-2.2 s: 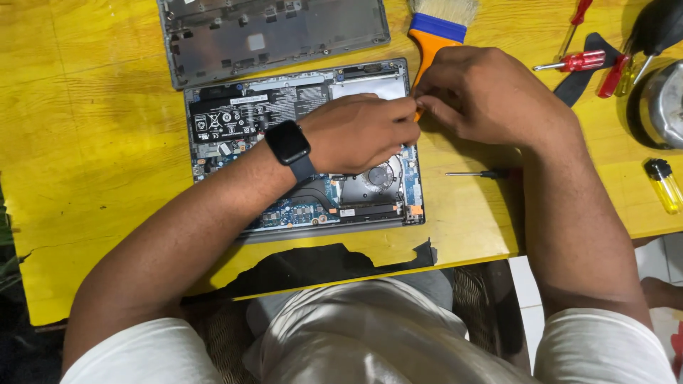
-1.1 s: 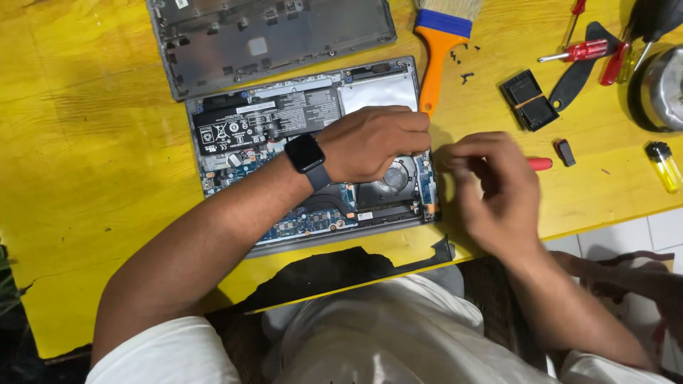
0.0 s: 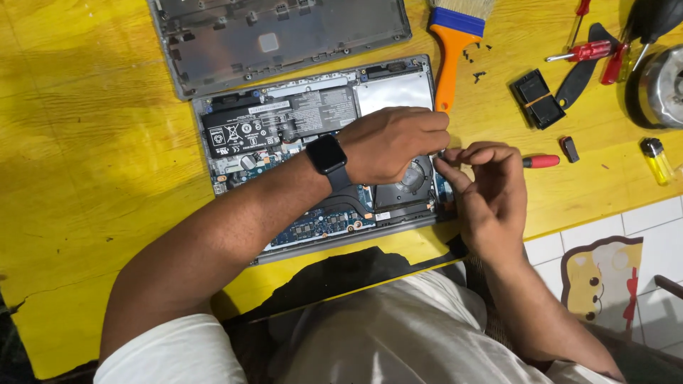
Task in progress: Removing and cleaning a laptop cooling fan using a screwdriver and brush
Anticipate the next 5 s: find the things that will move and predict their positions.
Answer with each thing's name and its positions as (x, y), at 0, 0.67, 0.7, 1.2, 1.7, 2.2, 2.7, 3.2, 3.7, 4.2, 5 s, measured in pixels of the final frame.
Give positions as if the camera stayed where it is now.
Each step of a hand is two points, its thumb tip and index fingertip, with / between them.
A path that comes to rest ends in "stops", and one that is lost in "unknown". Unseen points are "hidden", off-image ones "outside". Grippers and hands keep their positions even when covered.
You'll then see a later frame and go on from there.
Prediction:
left hand: (409, 127)/(450, 155) (409, 131)/(440, 156) (408, 132)/(438, 156) (406, 129)/(434, 160) (433, 132)/(436, 146) (424, 108)/(421, 117) (407, 125)/(398, 116) (367, 221)/(359, 213) (374, 222)/(373, 209) (375, 213)/(370, 204) (374, 244)/(377, 205)
right hand: (465, 192)/(476, 162) (465, 189)/(474, 160) (465, 188)/(474, 160) (461, 185)/(464, 165) (501, 188)/(511, 174) (499, 201)/(498, 186) (465, 235)/(453, 216) (456, 223)/(444, 205) (451, 226)/(439, 204) stops

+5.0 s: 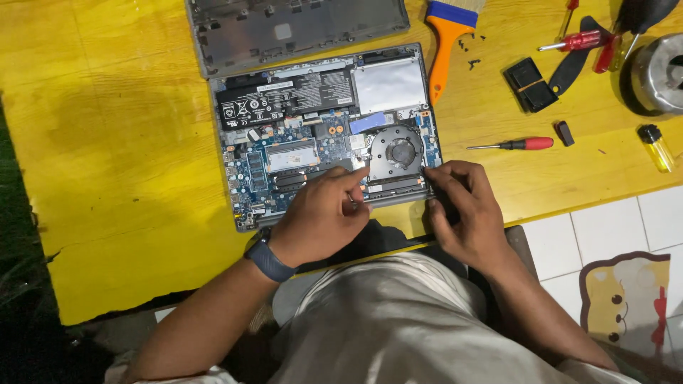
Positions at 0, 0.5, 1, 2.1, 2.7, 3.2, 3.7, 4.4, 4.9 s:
left hand: (364, 210)/(370, 176) (364, 213)/(365, 173) (366, 210)/(370, 172) (357, 184)/(369, 158) (356, 185)/(368, 158) (355, 175)/(359, 149) (360, 164)/(363, 154) stops
right hand: (433, 198)/(426, 170) (434, 197)/(425, 169) (433, 199)/(426, 170) (435, 202)/(428, 172) (436, 201)/(428, 173) (445, 201)/(435, 180) (450, 201)/(438, 183) (433, 209)/(421, 186) (394, 231)/(386, 196)

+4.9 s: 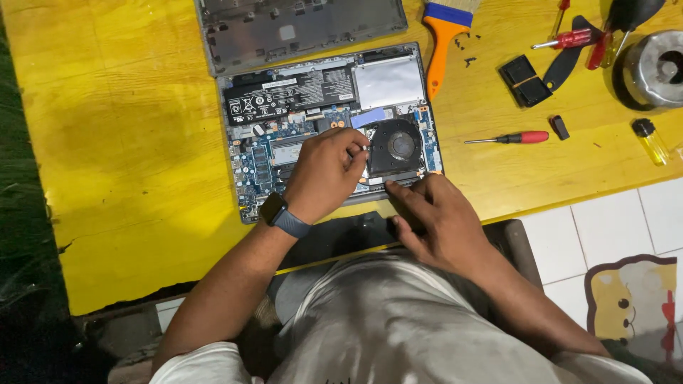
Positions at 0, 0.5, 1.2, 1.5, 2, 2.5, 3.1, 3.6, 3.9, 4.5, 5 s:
left hand: (361, 153)/(367, 143) (361, 153)/(367, 142) (361, 154)/(368, 146) (362, 154)/(369, 146) (361, 153)/(368, 145) (361, 155)/(369, 147) (361, 153)/(368, 144) (361, 153)/(367, 144) (367, 157)/(367, 143) (372, 157)/(363, 132) (382, 158)/(373, 134)
right hand: (394, 219)/(386, 185) (394, 221)/(393, 181) (391, 222)/(388, 185) (407, 215)/(408, 182) (423, 203)/(419, 175) (432, 182)/(431, 167) (425, 171)/(430, 164) stops

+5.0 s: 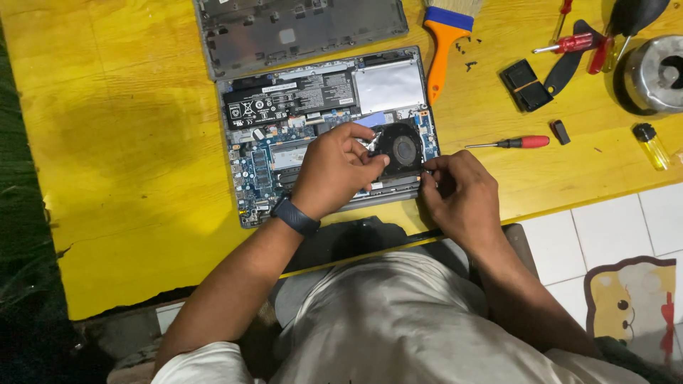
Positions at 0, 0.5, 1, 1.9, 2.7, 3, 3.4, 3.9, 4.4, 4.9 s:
left hand: (382, 163)/(373, 139) (381, 165)/(374, 149) (378, 157)/(377, 143) (377, 157)/(376, 143) (379, 161)/(371, 141) (378, 156)/(371, 135) (380, 158)/(373, 130) (378, 157)/(375, 127) (385, 156)/(384, 123) (381, 156)/(384, 123)

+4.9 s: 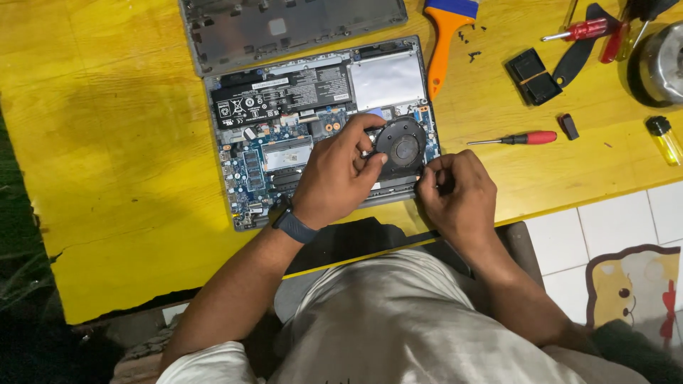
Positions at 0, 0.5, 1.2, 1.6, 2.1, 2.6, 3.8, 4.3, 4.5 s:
left hand: (378, 157)/(380, 122) (377, 150)/(376, 119) (368, 146)/(371, 125) (367, 146)/(370, 125) (367, 146)/(371, 126) (367, 147)/(370, 126) (376, 154)/(371, 127) stops

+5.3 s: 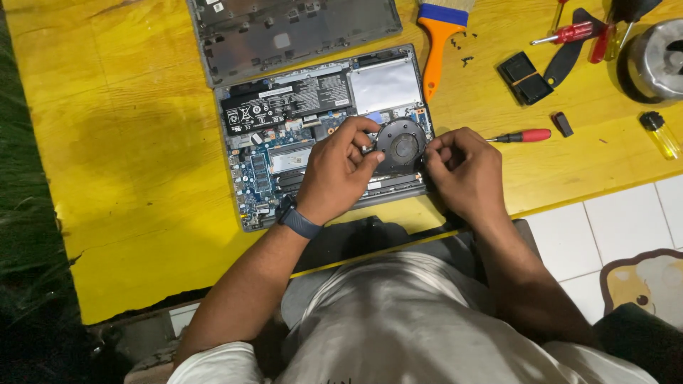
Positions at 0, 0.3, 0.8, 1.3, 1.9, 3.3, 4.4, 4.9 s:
right hand: (430, 155)/(432, 150) (431, 154)/(433, 150) (429, 152)/(432, 150) (432, 152)/(433, 148) (435, 153)/(435, 151) (427, 146)/(431, 140) (419, 131)/(405, 115) (417, 134)/(402, 120)

